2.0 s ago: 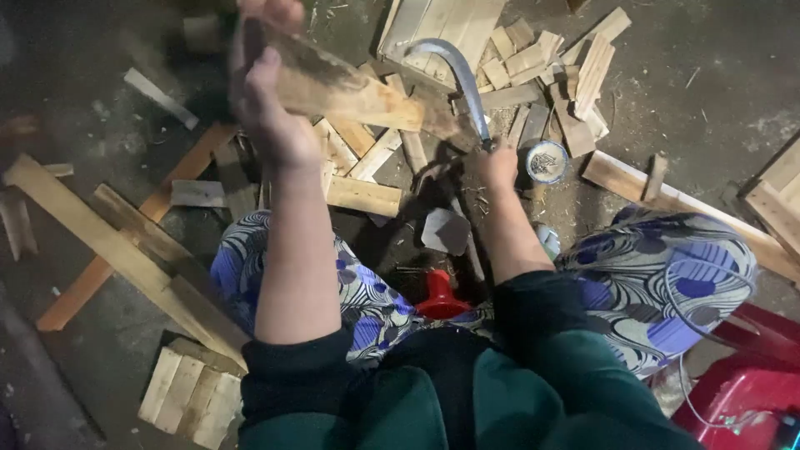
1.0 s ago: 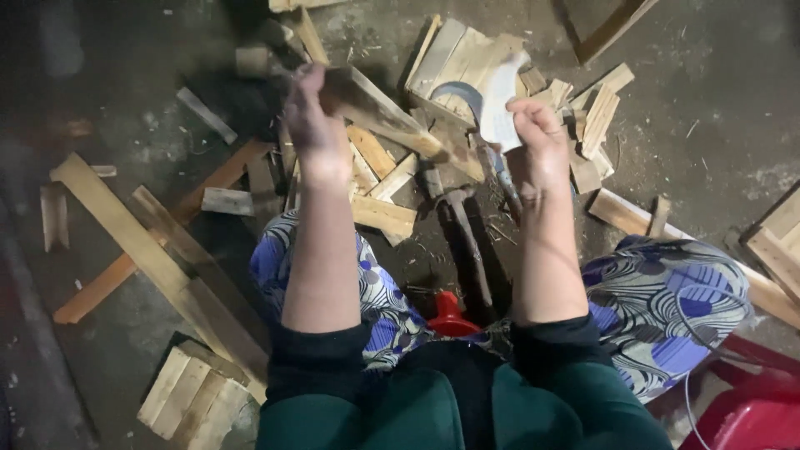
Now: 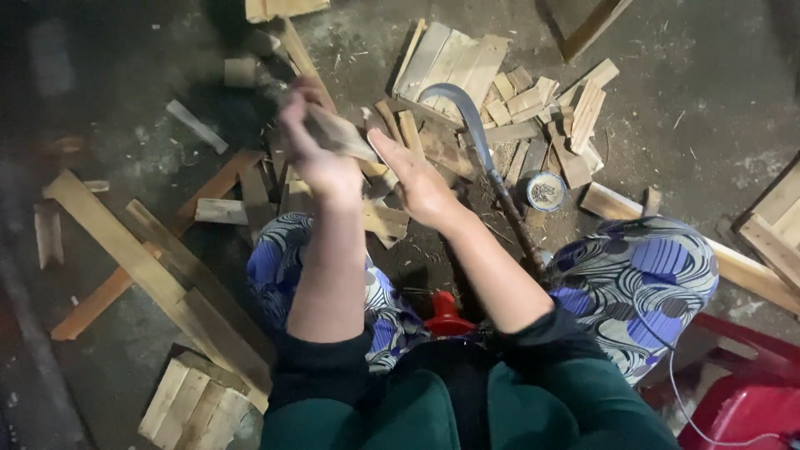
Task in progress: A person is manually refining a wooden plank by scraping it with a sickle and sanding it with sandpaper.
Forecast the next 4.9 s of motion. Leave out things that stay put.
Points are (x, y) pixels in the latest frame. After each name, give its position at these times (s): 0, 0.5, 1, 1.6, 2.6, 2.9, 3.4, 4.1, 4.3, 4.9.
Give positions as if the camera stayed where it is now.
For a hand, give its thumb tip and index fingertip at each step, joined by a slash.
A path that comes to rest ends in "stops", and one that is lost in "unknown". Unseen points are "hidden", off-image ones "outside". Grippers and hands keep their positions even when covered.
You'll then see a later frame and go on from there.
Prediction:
tapered wooden plank: (340, 134) (376, 148) (363, 138) (372, 133) (369, 135) (363, 124) (361, 133) (333, 139) (350, 146) (349, 140)
piece of sandpaper: (379, 144) (347, 139) (387, 138) (381, 114) (411, 138) (380, 103) (380, 118) (345, 127) (390, 151) (396, 148)
left hand: (292, 109)/(314, 100) (280, 110)/(301, 92) (310, 111)/(281, 73) (347, 128)/(356, 75) (333, 105)/(313, 71) (337, 104)/(334, 99) (313, 108)/(315, 105) (315, 116)/(321, 86) (294, 115)/(305, 80) (296, 108)/(306, 67)
right hand: (402, 187)/(374, 136) (355, 189)/(349, 142) (404, 182)/(385, 138) (382, 167)/(375, 121) (409, 153)/(411, 126) (389, 154)/(377, 103) (405, 159)/(376, 113) (371, 183)/(351, 134) (413, 184)/(385, 136) (404, 178)/(388, 137)

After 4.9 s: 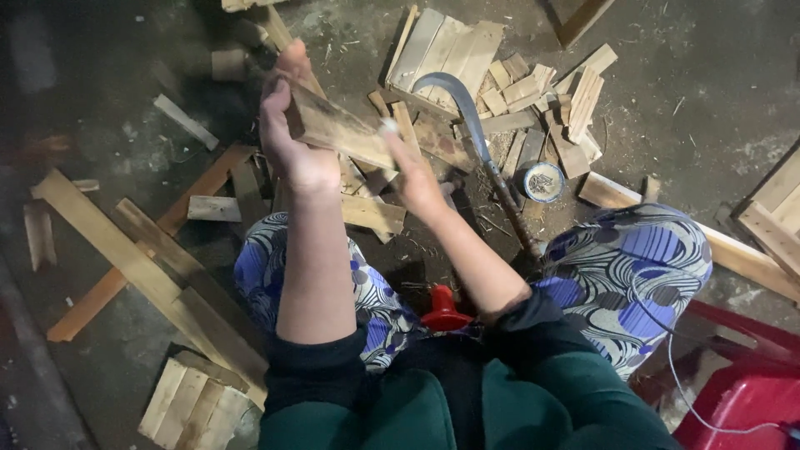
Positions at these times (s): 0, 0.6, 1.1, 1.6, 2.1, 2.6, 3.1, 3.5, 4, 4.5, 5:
tapered wooden plank: (340, 130) (353, 130) (361, 119) (366, 114) (364, 112) (364, 108) (353, 115) (338, 107) (343, 108) (352, 114) (356, 115)
piece of sandpaper: (389, 140) (368, 118) (362, 89) (423, 142) (421, 148) (394, 111) (407, 104) (399, 108) (398, 107) (404, 109) (409, 113)
left hand: (285, 97)/(294, 54) (332, 116)/(311, 51) (343, 104)/(345, 90) (322, 84)/(322, 80) (329, 80)/(329, 73) (344, 81)/(316, 46) (362, 90)/(309, 81) (388, 94)/(321, 81) (395, 90)/(321, 84) (410, 94)/(336, 89) (410, 98)/(341, 92)
right hand: (398, 170)/(381, 129) (392, 157)/(372, 109) (407, 168)/(379, 89) (434, 171)/(419, 137) (435, 177)/(420, 145) (407, 141)/(393, 111) (412, 148)/(406, 138) (396, 152)/(393, 139) (401, 146)/(407, 141) (409, 146)/(413, 147) (410, 145)/(416, 148)

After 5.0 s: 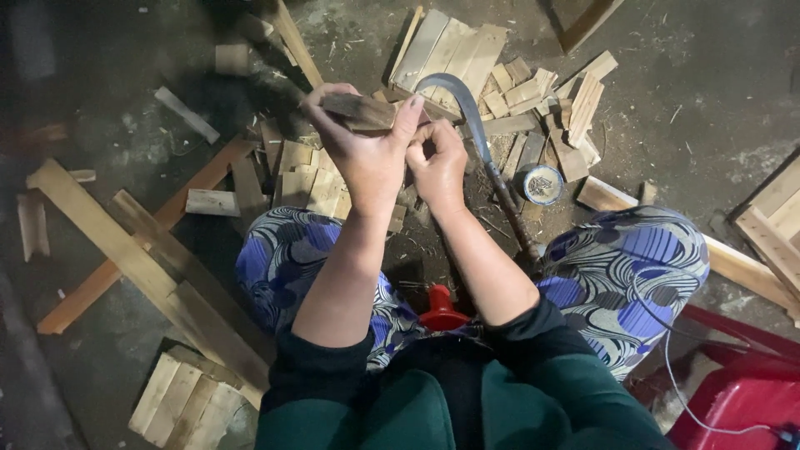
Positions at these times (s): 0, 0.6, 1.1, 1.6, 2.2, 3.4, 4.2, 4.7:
tapered wooden plank: (362, 115) (353, 108) (386, 108) (362, 123) (357, 118) (319, 130) (321, 134) (325, 147)
long-handled sickle: (490, 166) (490, 166) (490, 166) (490, 166) (491, 171) (413, 199) (419, 201) (407, 189)
piece of sandpaper: (424, 119) (415, 117) (433, 109) (431, 208) (398, 246) stops
left hand: (417, 99)/(348, 91) (404, 94)/(335, 80) (436, 111)/(372, 75) (352, 77)/(292, 74) (331, 82)/(299, 83) (216, 89)/(226, 94) (213, 94)/(220, 99) (235, 103)/(234, 121)
right hand: (414, 145)/(420, 148) (409, 148)/(410, 140) (422, 138)/(434, 141) (431, 189)/(432, 195) (492, 190)/(495, 180) (417, 209)/(418, 179) (418, 208)/(422, 181) (390, 188)/(391, 175)

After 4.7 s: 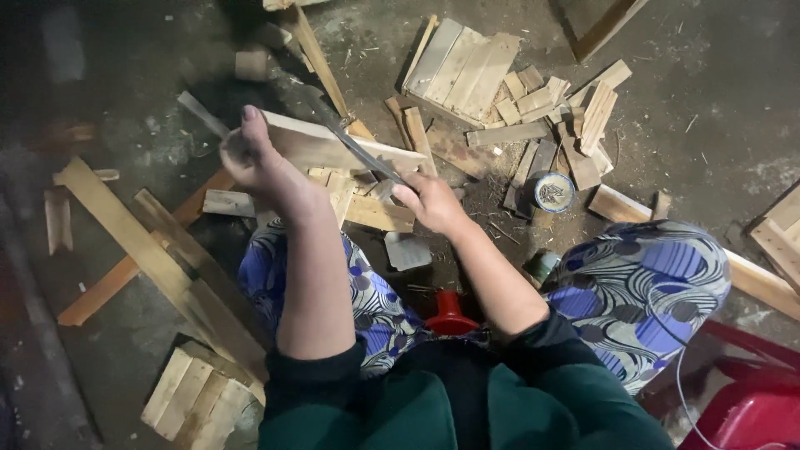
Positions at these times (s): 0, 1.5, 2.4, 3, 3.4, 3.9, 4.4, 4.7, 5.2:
tapered wooden plank: (331, 148) (327, 153) (318, 153) (323, 152) (328, 153) (330, 160) (345, 170) stops
long-handled sickle: (410, 188) (396, 181) (388, 174) (390, 174) (389, 172) (401, 160) stops
left hand: (244, 104)/(243, 122) (288, 129)/(278, 146) (258, 131)/(258, 150) (258, 132)/(258, 150) (244, 131)/(255, 151) (290, 134)/(283, 164) (304, 149)/(297, 178) (301, 149)/(301, 175) (312, 148)/(305, 181)
right hand: (395, 190)/(396, 176) (390, 169)/(370, 147) (383, 166)/(362, 135) (385, 170)/(367, 133) (375, 178)/(369, 138) (391, 156)/(394, 171) (393, 156)/(390, 172) (392, 155)/(395, 182) (397, 157)/(397, 179)

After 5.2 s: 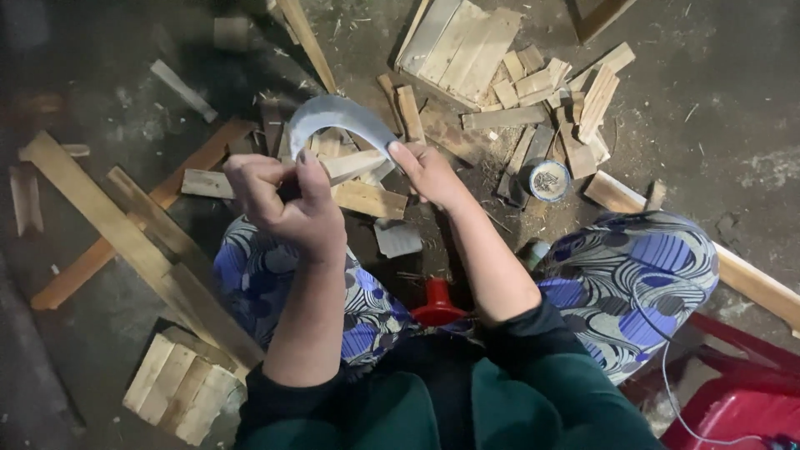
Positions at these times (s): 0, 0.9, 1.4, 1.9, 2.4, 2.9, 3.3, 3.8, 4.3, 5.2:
tapered wooden plank: (342, 167) (344, 169) (344, 170) (344, 169) (342, 173) (343, 174) (340, 173) (337, 165) (325, 163) (319, 170)
long-handled sickle: (400, 159) (400, 160) (404, 158) (405, 160) (399, 165) (396, 185) (394, 181) (431, 152) (385, 182) (383, 180)
left hand: (302, 146)/(296, 179) (301, 141)/(294, 176) (299, 144)/(294, 180) (296, 140)/(291, 182) (302, 143)/(296, 181) (305, 149)/(295, 186) (295, 151)/(287, 185) (269, 133)/(269, 169) (243, 138)/(251, 174) (244, 146)/(250, 185)
right hand: (395, 148)/(395, 170) (394, 147)/(388, 153) (399, 150)/(396, 162) (401, 156)/(400, 168) (393, 155)/(386, 159) (397, 175)/(371, 144) (390, 176)/(372, 147) (424, 147)/(413, 119) (383, 176)/(367, 135) (380, 176)/(358, 148)

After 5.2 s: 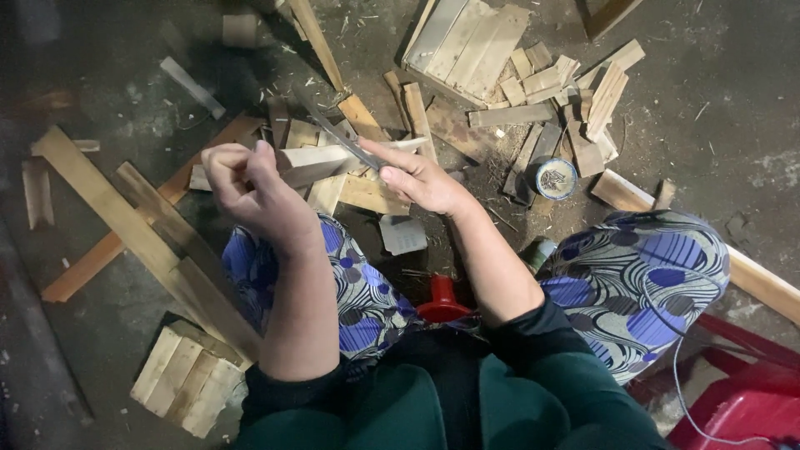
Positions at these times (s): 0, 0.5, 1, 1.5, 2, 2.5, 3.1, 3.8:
tapered wooden plank: (325, 161) (329, 166) (330, 160) (331, 166) (341, 167) (333, 167) (340, 153) (334, 150)
long-handled sickle: (388, 174) (402, 161) (393, 177) (390, 175) (391, 175) (411, 164) (473, 172) (500, 155)
left hand: (252, 137)/(258, 175) (271, 141)/(272, 182) (252, 139)/(260, 171) (264, 149)/(270, 178) (275, 145)/(275, 176) (268, 148)/(272, 175) (238, 128)/(245, 150) (221, 121)/(213, 132)
right hand: (385, 170)/(364, 141) (396, 162)/(386, 134) (392, 174)/(373, 136) (388, 173)/(368, 140) (385, 171)/(372, 145) (405, 167)/(396, 144) (458, 163)/(471, 150) (484, 143)/(497, 130)

